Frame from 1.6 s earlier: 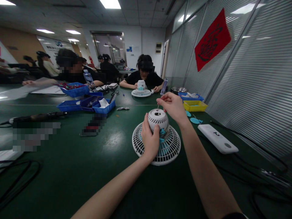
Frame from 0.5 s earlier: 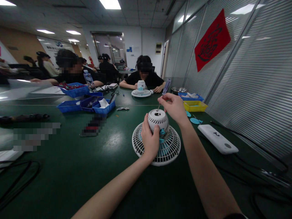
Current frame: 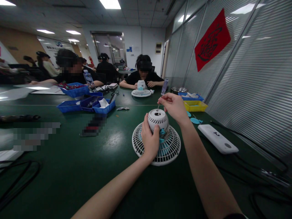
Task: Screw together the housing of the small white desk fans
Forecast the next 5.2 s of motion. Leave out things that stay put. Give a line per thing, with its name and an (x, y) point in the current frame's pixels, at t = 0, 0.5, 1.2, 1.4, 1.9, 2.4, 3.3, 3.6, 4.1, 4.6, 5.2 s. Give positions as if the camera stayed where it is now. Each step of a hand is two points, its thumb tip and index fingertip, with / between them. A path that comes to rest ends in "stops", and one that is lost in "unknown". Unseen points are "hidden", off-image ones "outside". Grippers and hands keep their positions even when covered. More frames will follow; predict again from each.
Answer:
right hand: (158, 99)/(159, 101) (158, 98)/(158, 102) (158, 99)/(158, 101) (159, 98)/(157, 101) (157, 98)/(159, 101) (159, 98)/(159, 101) (156, 100)/(160, 101) (159, 99)/(157, 101) (157, 100)/(158, 102) (158, 100)/(158, 103) (160, 104)/(158, 107)

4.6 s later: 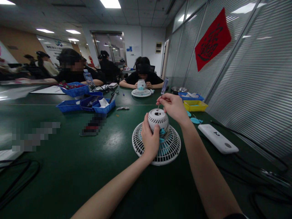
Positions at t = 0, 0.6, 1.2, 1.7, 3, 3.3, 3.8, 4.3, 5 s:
purple-handled screwdriver: (163, 92) (165, 94) (171, 92) (173, 95) (172, 110) stops
teal oval fan cap: hidden hidden hidden hidden (154, 118) (156, 115) (158, 112) stops
left hand: (156, 124)/(148, 114) (156, 124)/(148, 113) (152, 122)/(149, 113) (154, 112)/(158, 116) (150, 112)/(149, 119) (149, 110)/(149, 116) (149, 115)/(153, 112) (148, 116)/(153, 113) (146, 117)/(152, 114)
right hand: (159, 100)/(158, 103) (160, 103)/(158, 107) (165, 101)/(164, 107) (166, 101)/(166, 106) (156, 113)/(169, 113) (158, 114)/(169, 113) (161, 110)/(169, 111) stops

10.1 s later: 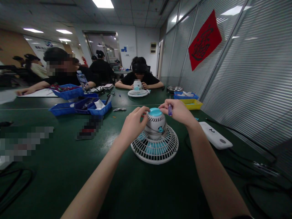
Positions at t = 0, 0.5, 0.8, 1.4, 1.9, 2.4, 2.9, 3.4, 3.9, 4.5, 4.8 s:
small white desk fan with teal blades: (155, 136) (155, 136) (155, 136) (154, 136) (154, 136) (154, 135) (154, 134) (156, 111) (160, 95) stops
purple-handled screwdriver: (170, 108) (170, 108) (170, 108) (173, 107) (169, 110) (165, 155) (160, 164) (156, 127) (166, 120) (170, 120) (169, 120)
teal oval fan cap: (155, 112) (154, 112) (156, 112) (155, 112) (154, 113) (155, 112) (155, 111) (157, 96) (161, 84) stops
left hand: (146, 116)/(150, 114) (145, 116)/(150, 114) (146, 116)/(151, 113) (146, 116)/(149, 117) (142, 113)/(147, 115) (136, 113)/(139, 113) (128, 122)/(129, 121) (126, 123)/(130, 123) stops
right hand: (161, 110)/(168, 111) (160, 111)/(167, 111) (162, 111)/(169, 111) (161, 109)/(172, 110) (155, 110)/(166, 112) (156, 147)/(156, 152) (149, 162)/(154, 159) (152, 127)/(152, 126) (165, 121)/(163, 121) (169, 120)/(168, 119) (167, 121)/(164, 119)

